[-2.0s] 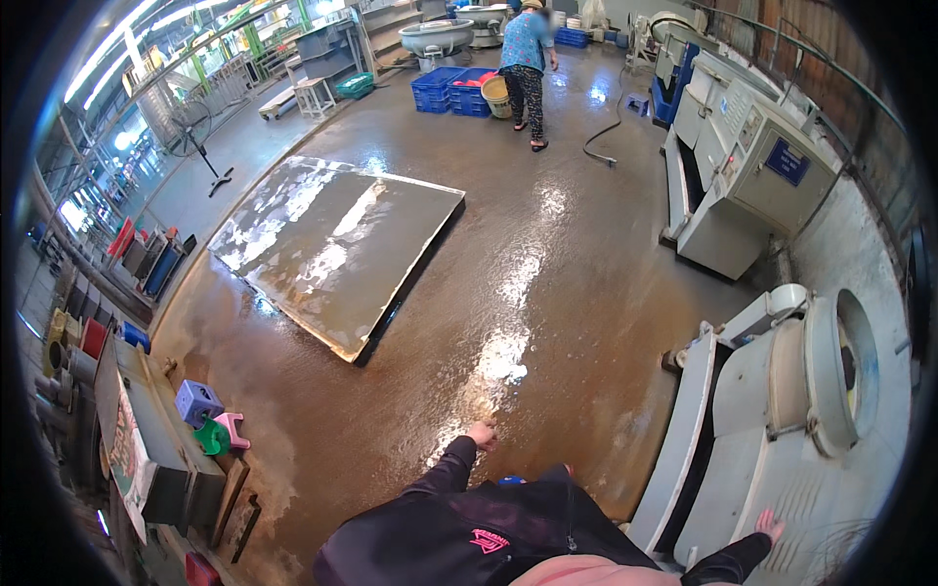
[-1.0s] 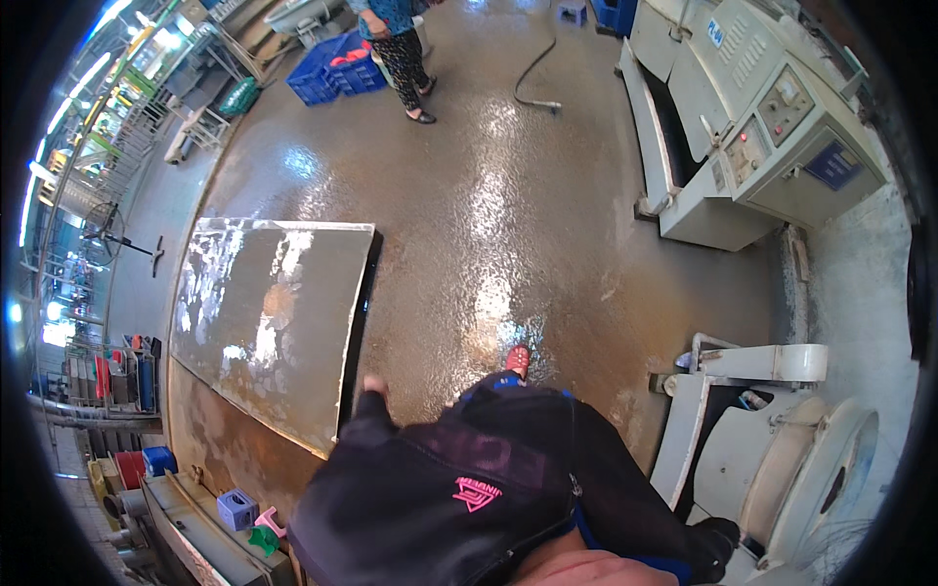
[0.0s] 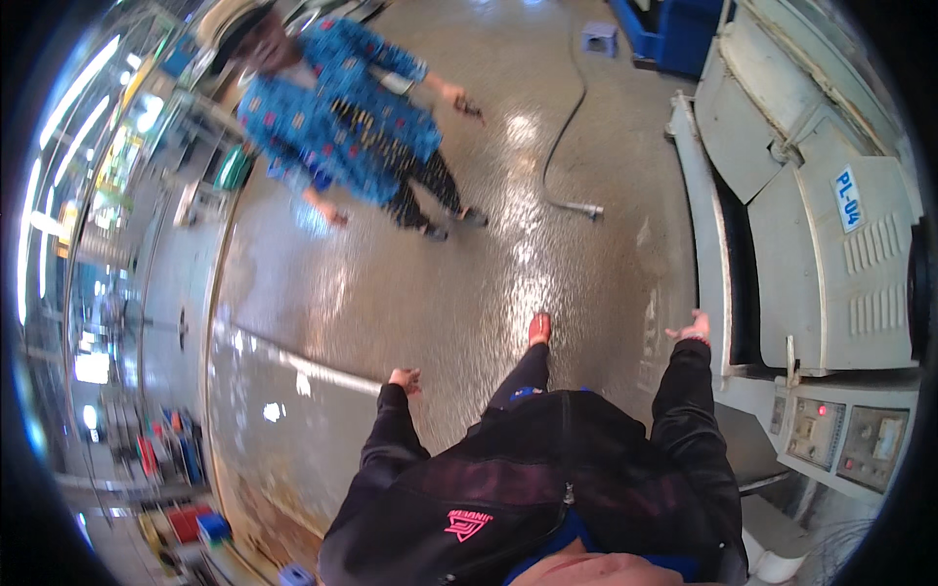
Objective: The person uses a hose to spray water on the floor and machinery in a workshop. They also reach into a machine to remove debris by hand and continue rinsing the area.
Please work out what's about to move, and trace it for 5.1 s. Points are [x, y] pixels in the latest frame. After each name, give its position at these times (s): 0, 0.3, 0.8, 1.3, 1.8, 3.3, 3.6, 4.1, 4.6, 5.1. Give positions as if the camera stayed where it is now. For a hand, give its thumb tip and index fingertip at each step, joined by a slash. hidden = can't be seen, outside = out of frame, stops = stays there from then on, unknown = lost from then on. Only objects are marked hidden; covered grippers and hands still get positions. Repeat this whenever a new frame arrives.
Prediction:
grey hose with blue valve nozzle: [550, 161] [550, 161] [550, 161] [538, 177] [564, 128] [638, 105] [627, 132] [628, 122] [612, 100] [611, 94]
left hand: [420, 370]/[423, 375] [478, 259]/[480, 246] [554, 202]/[546, 188] [555, 220]/[562, 211] [589, 171]/[594, 169] [640, 128]/[651, 131] [631, 124]/[635, 125] [637, 115]/[638, 115] [628, 118]/[627, 117] [636, 116]/[633, 116]
right hand: [696, 317]/[697, 319] [687, 371]/[679, 372] [591, 249]/[618, 266] [563, 230]/[589, 237] [588, 208]/[592, 223] [689, 167]/[684, 170] [692, 175]/[686, 177] [694, 165]/[692, 174] [690, 159]/[688, 163] [693, 151]/[690, 154]

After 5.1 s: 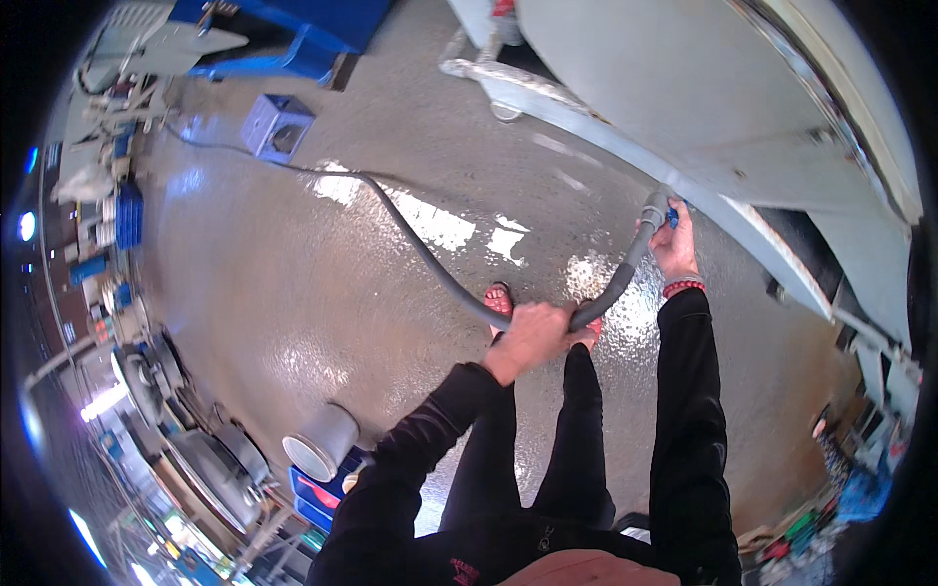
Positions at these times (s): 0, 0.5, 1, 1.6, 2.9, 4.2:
grey hose with blue valve nozzle: [476, 309] [452, 348] [420, 330] [435, 322] [191, 274] [177, 221]
left hand: [592, 336]/[569, 316] [553, 364]/[533, 351] [497, 340]/[486, 330] [496, 328]/[489, 324] [167, 252]/[183, 240] [139, 176]/[137, 164]
right hand: [675, 201]/[664, 196] [585, 188]/[581, 177] [561, 171]/[562, 171] [537, 163]/[540, 159] [195, 145]/[204, 146] [187, 101]/[197, 98]

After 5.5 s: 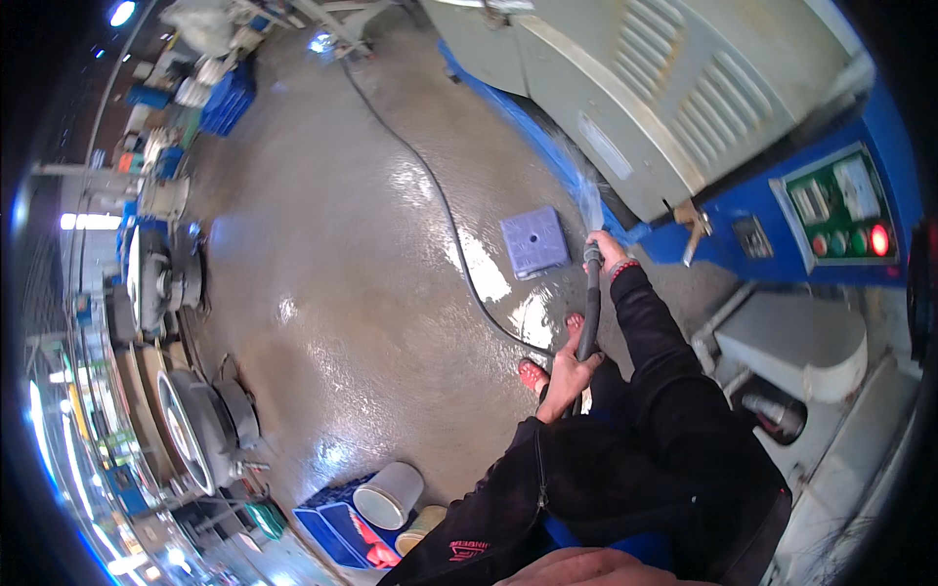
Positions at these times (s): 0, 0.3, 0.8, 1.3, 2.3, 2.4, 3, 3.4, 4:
grey hose with blue valve nozzle: [513, 338] [527, 347] [540, 337] [530, 341] [462, 388] [454, 394] [365, 422] [258, 558] [214, 470]
left hand: [599, 358]/[589, 328] [601, 378]/[600, 348] [594, 367]/[595, 336] [607, 358]/[591, 330] [502, 362]/[497, 348] [486, 372]/[483, 359] [352, 504]/[332, 486] [219, 541]/[210, 531] [149, 505]/[142, 493]
right hand: [587, 236]/[588, 242] [623, 260]/[623, 264] [625, 250]/[628, 251] [574, 251]/[575, 253] [527, 236]/[522, 224] [523, 246]/[513, 238] [374, 346]/[387, 323] [270, 431]/[249, 418] [320, 381]/[328, 374]

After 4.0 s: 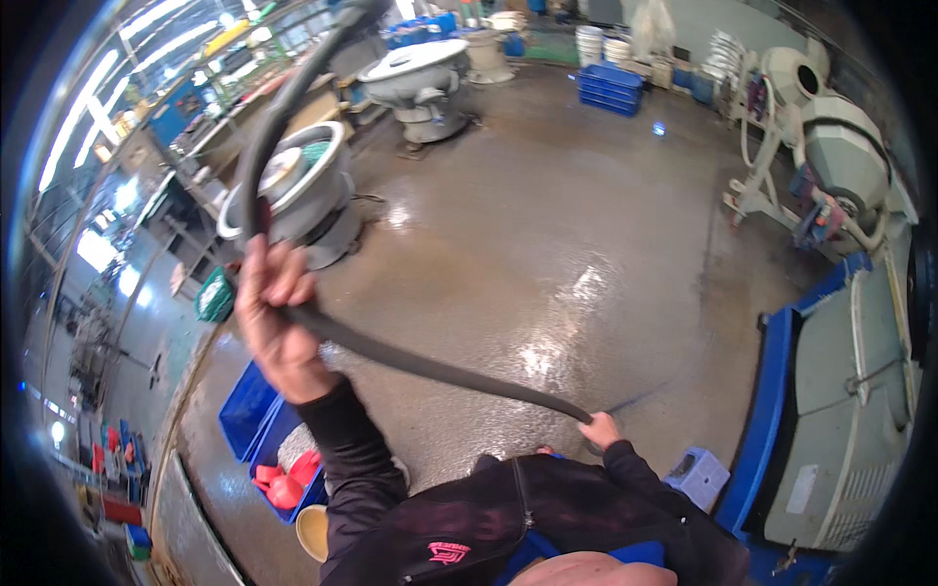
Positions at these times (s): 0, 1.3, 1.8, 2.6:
grey hose with blue valve nozzle: [403, 360] [528, 143] [562, 120] [603, 74]
left hand: [248, 249]/[267, 211] [504, 63]/[509, 60] [575, 69]/[578, 70] [609, 62]/[612, 64]
right hand: [579, 425]/[585, 426] [592, 280]/[596, 291] [556, 227]/[559, 239] [638, 138]/[638, 143]

